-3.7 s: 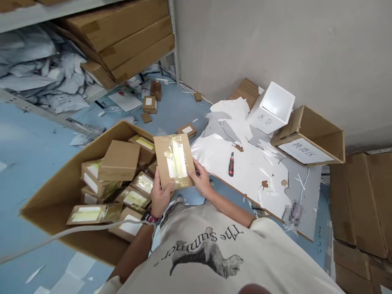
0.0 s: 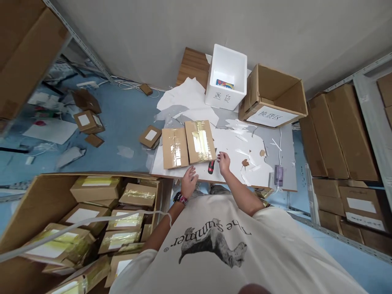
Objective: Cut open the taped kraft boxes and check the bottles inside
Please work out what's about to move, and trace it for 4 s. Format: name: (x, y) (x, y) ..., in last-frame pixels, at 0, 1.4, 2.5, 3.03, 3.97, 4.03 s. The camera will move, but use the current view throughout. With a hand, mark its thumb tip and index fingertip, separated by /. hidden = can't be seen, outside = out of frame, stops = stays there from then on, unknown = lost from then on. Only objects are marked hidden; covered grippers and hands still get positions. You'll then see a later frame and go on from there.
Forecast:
kraft box with yellow tape and white labels: (200, 141) (250, 147) (247, 151) (249, 149) (247, 161) (253, 159)
right hand: (220, 153)/(218, 152) (266, 153)/(265, 148) (258, 161)/(256, 156) (262, 159)/(260, 152) (267, 164)/(260, 165) (267, 165)/(262, 166)

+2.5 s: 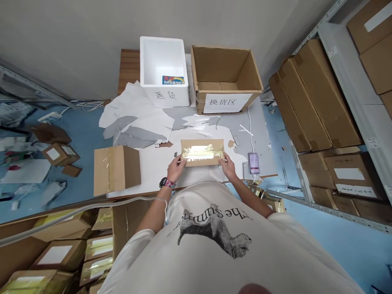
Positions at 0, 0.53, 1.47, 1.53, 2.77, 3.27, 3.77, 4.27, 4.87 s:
kraft box with yellow tape and white labels: (203, 152) (203, 150) (207, 162) (207, 160) (205, 162) (197, 158) (193, 159) (195, 157) (197, 157)
red and black utility knife: (173, 170) (173, 170) (173, 170) (173, 170) (173, 170) (191, 164) (213, 156) (194, 158) (190, 154)
right hand: (220, 158)/(221, 153) (221, 156)/(222, 148) (229, 160)/(226, 162) (229, 161)/(227, 163) (226, 161)/(225, 162) (218, 158)/(217, 154) (208, 147)/(206, 151) (196, 160)/(186, 157) (196, 154)/(185, 152)

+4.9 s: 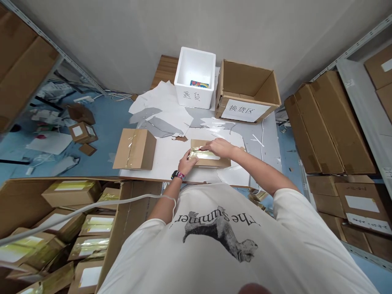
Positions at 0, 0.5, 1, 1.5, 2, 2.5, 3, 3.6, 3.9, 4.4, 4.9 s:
red and black utility knife: (205, 148) (221, 149) (240, 155) (251, 151) (205, 150) (237, 153) (243, 154) (257, 154) (252, 157) (251, 151) (254, 154)
left hand: (198, 159)/(193, 149) (197, 159)/(192, 152) (196, 158)/(191, 151) (197, 157)/(194, 150) (198, 158)/(193, 151) (199, 158)/(194, 152) (198, 158)/(190, 147) (217, 155)/(219, 141) (217, 153)/(219, 143) (218, 150)/(219, 143) (227, 166)/(226, 155)
right hand: (211, 150)/(201, 146) (225, 153)/(215, 154) (248, 157)/(234, 154) (258, 156)/(249, 149) (214, 151)/(202, 148) (247, 156)/(235, 153) (252, 161)/(238, 155) (256, 165)/(250, 156) (248, 167)/(243, 157) (245, 158)/(241, 149) (251, 162)/(246, 159)

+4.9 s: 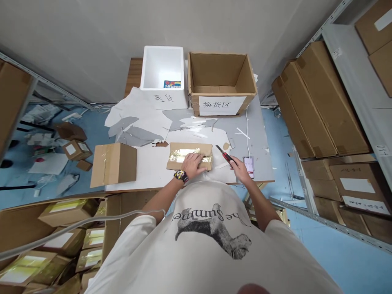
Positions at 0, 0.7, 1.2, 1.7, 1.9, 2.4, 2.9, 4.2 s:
red and black utility knife: (225, 155) (219, 147) (218, 154) (221, 156) (221, 155) (197, 154) (149, 162) (163, 166)
left hand: (207, 168)/(206, 156) (207, 172)/(205, 157) (207, 172)/(205, 158) (206, 171)/(205, 158) (206, 170)/(205, 157) (195, 157)/(193, 150) (149, 166)/(151, 162) (157, 170)/(164, 169)
right hand: (231, 161)/(227, 157) (220, 150)/(218, 150) (223, 156)/(221, 157) (222, 157)/(222, 157) (224, 160)/(224, 160) (200, 159)/(199, 153) (178, 172)/(179, 159) (179, 168)/(181, 168)

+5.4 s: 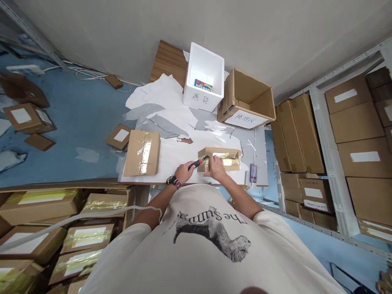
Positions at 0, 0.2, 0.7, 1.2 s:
right hand: (203, 173)/(207, 160) (204, 171)/(207, 160) (203, 171)/(207, 160) (208, 163)/(207, 161)

